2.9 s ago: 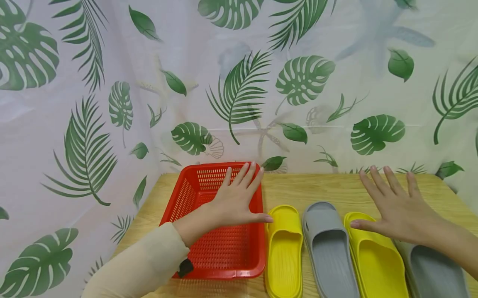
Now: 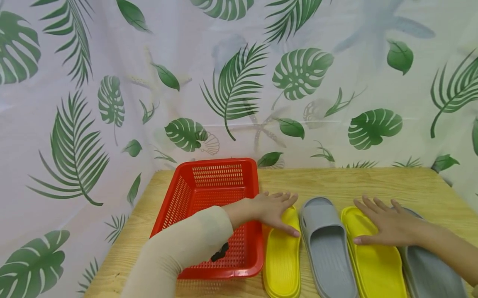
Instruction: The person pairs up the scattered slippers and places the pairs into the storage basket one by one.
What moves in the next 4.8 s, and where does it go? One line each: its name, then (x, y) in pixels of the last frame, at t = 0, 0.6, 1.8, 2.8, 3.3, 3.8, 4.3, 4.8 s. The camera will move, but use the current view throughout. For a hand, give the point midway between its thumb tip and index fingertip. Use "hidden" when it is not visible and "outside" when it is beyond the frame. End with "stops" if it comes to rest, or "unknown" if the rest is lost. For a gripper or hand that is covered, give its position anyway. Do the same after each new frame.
yellow slipper: (283, 250) (283, 250) (281, 246) (290, 244) (297, 233) (300, 219) (304, 214) (301, 209)
yellow slipper: (375, 256) (375, 256) (373, 252) (375, 250) (369, 242) (369, 225) (365, 212) (366, 204)
right hand: (352, 212) (353, 219) (355, 219) (359, 214) (367, 203) (379, 192) (384, 189) (384, 176)

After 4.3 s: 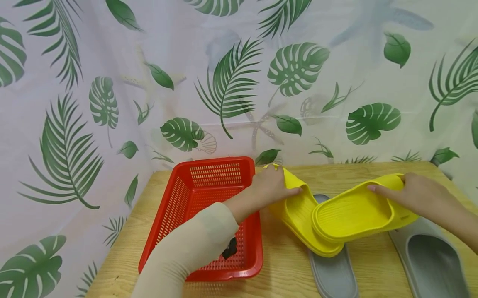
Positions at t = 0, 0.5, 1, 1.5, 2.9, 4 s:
yellow slipper: (302, 213) (299, 208) (295, 203) (292, 200) (296, 204) (286, 197)
yellow slipper: (364, 209) (364, 201) (359, 196) (354, 192) (331, 194) (319, 192)
right hand: (383, 185) (383, 172) (378, 178) (375, 173) (350, 174) (339, 175)

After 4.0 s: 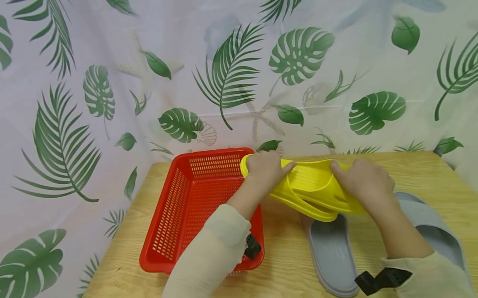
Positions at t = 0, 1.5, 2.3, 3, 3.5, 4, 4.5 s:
yellow slipper: (288, 190) (286, 183) (289, 188) (285, 189) (285, 188) (281, 188) (254, 178)
yellow slipper: (321, 185) (330, 179) (335, 185) (332, 188) (329, 186) (321, 185) (290, 174)
left hand: (288, 167) (284, 177) (287, 182) (279, 182) (279, 181) (275, 181) (252, 174)
right hand: (341, 168) (345, 175) (350, 181) (347, 185) (343, 182) (334, 180) (306, 170)

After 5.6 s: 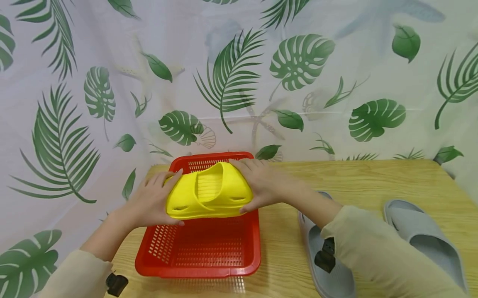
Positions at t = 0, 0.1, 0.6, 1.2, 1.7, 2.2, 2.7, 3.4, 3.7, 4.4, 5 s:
yellow slipper: (192, 198) (191, 200) (191, 209) (202, 220) (206, 226) (210, 222) (224, 217) (228, 201) stops
yellow slipper: (221, 189) (218, 191) (216, 194) (219, 199) (221, 203) (228, 201) (236, 197) (241, 188) stops
left hand: (196, 192) (195, 194) (195, 205) (205, 221) (208, 225) (218, 219) (238, 223) (253, 202) (267, 195) (303, 187) (316, 202)
right hand: (242, 183) (240, 185) (233, 185) (231, 186) (228, 193) (232, 189) (241, 190) (254, 179) (268, 171) (307, 166) (356, 182)

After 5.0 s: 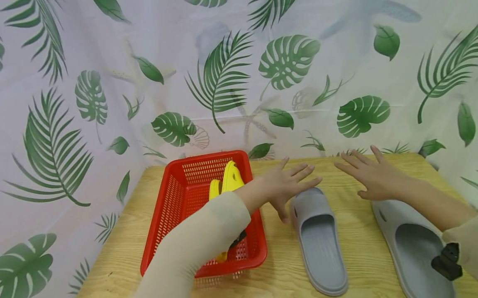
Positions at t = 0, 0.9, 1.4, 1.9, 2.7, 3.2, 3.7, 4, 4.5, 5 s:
gray slipper: (319, 238) (319, 238) (321, 235) (312, 235) (307, 231) (308, 217) (303, 206) (305, 202) (300, 186) (288, 179)
gray slipper: (412, 241) (412, 241) (409, 230) (391, 237) (389, 234) (401, 232) (398, 231) (401, 228) (396, 206) (378, 186)
left hand: (307, 197) (316, 213) (315, 218) (305, 223) (303, 218) (302, 205) (297, 197) (300, 192) (298, 181) (290, 177)
right hand: (345, 177) (398, 209) (400, 223) (402, 236) (401, 239) (406, 228) (401, 227) (405, 226) (417, 211) (416, 196)

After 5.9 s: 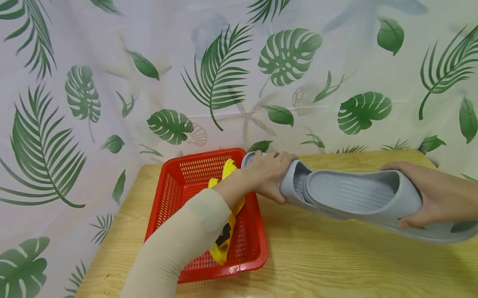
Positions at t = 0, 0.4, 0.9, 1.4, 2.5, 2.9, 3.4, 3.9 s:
gray slipper: (297, 184) (293, 184) (298, 189) (294, 188) (296, 188) (293, 186) (293, 188) (287, 192)
gray slipper: (385, 200) (377, 199) (359, 200) (342, 197) (342, 195) (341, 192) (335, 194) (325, 197)
left hand: (295, 176) (296, 176) (302, 182) (300, 182) (285, 180) (283, 178) (284, 180) (281, 184)
right hand: (381, 191) (371, 189) (355, 190) (340, 188) (361, 194) (363, 189) (351, 189) (338, 192)

